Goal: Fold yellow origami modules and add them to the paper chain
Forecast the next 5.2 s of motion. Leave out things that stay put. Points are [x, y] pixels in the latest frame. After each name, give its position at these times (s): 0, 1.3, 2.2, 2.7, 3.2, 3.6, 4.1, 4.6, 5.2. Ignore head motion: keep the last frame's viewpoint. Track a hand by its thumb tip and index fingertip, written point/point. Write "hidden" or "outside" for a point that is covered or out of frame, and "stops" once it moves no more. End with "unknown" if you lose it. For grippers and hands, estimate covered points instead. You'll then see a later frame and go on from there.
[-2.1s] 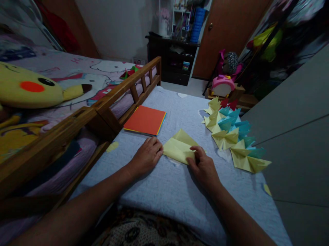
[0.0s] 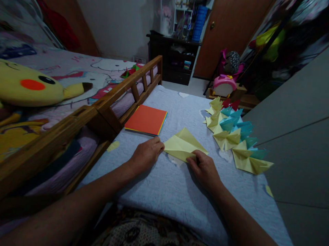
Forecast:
left hand: [163, 148]/[161, 152] [169, 171]/[174, 159] [169, 174]/[173, 157] [169, 174]/[173, 157] [169, 173]/[172, 157] [171, 173]/[173, 156] [173, 178]/[176, 157] [174, 178]/[176, 156] [162, 161]/[165, 151]
right hand: [189, 158]/[190, 161] [189, 158]/[187, 150] [188, 158]/[184, 156] [188, 158]/[184, 157] [188, 158]/[183, 157] [188, 157]/[184, 157] [190, 157]/[186, 156] [181, 165]/[175, 161] [171, 165]/[167, 154]

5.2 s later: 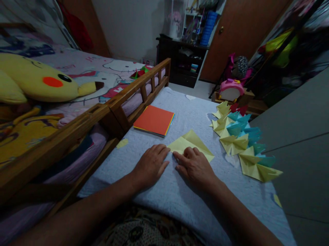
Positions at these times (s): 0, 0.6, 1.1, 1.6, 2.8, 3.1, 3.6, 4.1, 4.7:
creased yellow origami sheet: [190, 146] [189, 145] [190, 145] [189, 145] [190, 146] [189, 148] [189, 149] [189, 147] [197, 145]
left hand: [168, 161]/[171, 152] [167, 147]/[168, 149] [165, 147]/[167, 148] [160, 147]/[165, 147] [171, 165]/[175, 156] [170, 165]/[171, 155] [167, 164]/[168, 154] [182, 165]/[191, 149] [179, 159]/[188, 160]
right hand: [177, 166]/[173, 155] [174, 166]/[173, 155] [170, 168]/[170, 153] [167, 168]/[166, 151] [180, 175]/[179, 161] [191, 183]/[190, 168] [206, 186]/[201, 177] [198, 162]/[200, 160] [199, 168]/[197, 154]

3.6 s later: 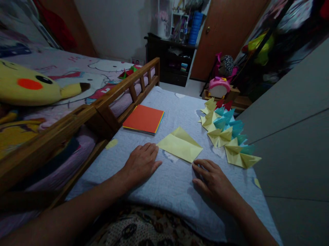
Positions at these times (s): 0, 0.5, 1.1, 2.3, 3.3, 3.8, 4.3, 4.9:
creased yellow origami sheet: [179, 144] [178, 143] [186, 140] [182, 144] stops
left hand: [159, 160]/[159, 151] [172, 160]/[180, 144] [169, 154]/[177, 155] [165, 153]/[166, 154] [164, 149]/[164, 150] [175, 175]/[181, 161] [176, 180]/[180, 160] [175, 180]/[180, 160]
right hand: [195, 177]/[191, 170] [188, 157]/[190, 154] [188, 161]/[186, 148] [185, 160]/[182, 163] [190, 154]/[191, 153] [190, 154]/[192, 149] stops

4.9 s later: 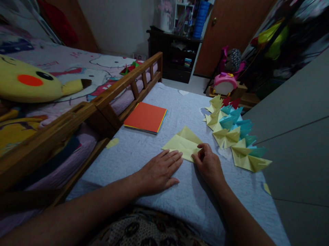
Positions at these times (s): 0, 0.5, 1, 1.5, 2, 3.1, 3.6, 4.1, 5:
left hand: [178, 182]/[183, 161] [178, 182]/[183, 163] [178, 181]/[183, 162] [178, 181]/[183, 163] [178, 181]/[183, 163] [160, 154]/[165, 148] [159, 148]/[162, 150] [158, 147]/[161, 149] [165, 161]/[172, 154]
right hand: [195, 155]/[196, 149] [195, 155]/[196, 149] [196, 155]/[196, 148] [197, 154]/[197, 148] [197, 154]/[192, 153] [171, 167]/[168, 153] [167, 168]/[165, 151] [165, 170]/[162, 150] [171, 171]/[170, 154]

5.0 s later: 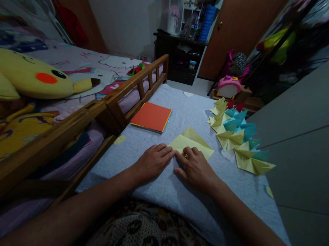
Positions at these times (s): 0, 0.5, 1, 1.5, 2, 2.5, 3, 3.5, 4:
creased yellow origami sheet: [189, 143] [189, 144] [189, 146] [189, 144] [193, 136] [193, 139] [186, 142] [186, 142] [184, 139]
left hand: [169, 160]/[176, 153] [168, 160]/[171, 155] [165, 159]/[167, 154] [178, 160]/[186, 147] [179, 154]/[187, 155] [174, 152]/[179, 156] [180, 154]/[177, 156] [182, 157]/[183, 158] [179, 154]/[177, 156]
right hand: [174, 169]/[174, 153] [192, 177]/[190, 163] [205, 181]/[201, 171] [201, 157]/[202, 156] [194, 163]/[197, 146] [206, 156]/[199, 151] [203, 160]/[194, 152] [196, 157]/[193, 159] [198, 160]/[194, 152]

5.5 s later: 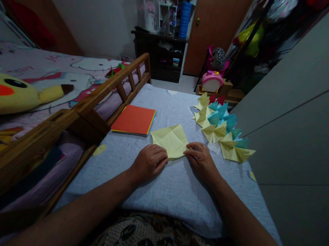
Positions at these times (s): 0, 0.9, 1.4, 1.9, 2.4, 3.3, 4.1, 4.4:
left hand: [167, 158]/[167, 160] [166, 152]/[165, 156] [165, 152]/[163, 157] [163, 148]/[160, 153] [162, 148]/[159, 151] [166, 156]/[168, 156] [176, 171]/[178, 154] [175, 176]/[179, 157]
right hand: [187, 153]/[183, 153] [187, 155]/[184, 154] [187, 154]/[185, 154] [189, 151]/[188, 152] stops

